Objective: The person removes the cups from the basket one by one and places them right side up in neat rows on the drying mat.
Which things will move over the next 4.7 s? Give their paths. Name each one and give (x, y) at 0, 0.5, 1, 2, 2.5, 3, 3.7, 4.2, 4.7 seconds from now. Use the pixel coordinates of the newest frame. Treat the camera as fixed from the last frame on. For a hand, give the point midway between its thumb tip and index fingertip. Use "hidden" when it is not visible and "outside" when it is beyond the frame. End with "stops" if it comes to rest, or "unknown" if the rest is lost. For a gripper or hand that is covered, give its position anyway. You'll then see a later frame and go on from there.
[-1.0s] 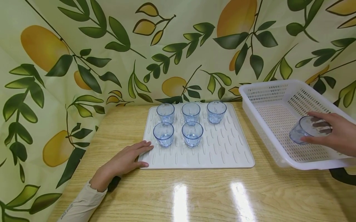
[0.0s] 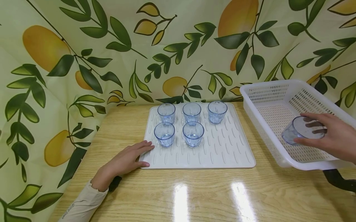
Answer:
clear blue cup: (302, 130) (295, 130) (298, 129) (290, 131) (273, 132) (260, 137) (253, 138) (242, 138) (236, 138)
right hand: (302, 128) (295, 129) (299, 126) (289, 129) (273, 132) (258, 135) (249, 136) (238, 136) (232, 135)

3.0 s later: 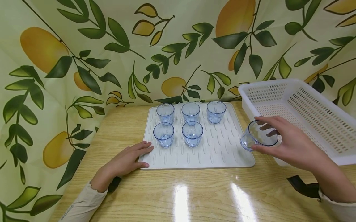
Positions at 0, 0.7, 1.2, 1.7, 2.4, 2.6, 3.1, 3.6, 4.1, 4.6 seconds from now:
clear blue cup: (259, 136) (252, 137) (241, 137) (235, 137) (227, 136) (225, 135) (223, 134) stops
right hand: (257, 134) (248, 135) (237, 135) (231, 135) (224, 133) (223, 132) (222, 130) stops

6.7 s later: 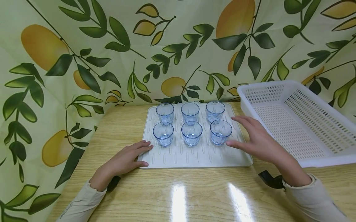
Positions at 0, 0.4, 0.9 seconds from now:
right hand: (232, 131) (242, 132) (251, 132)

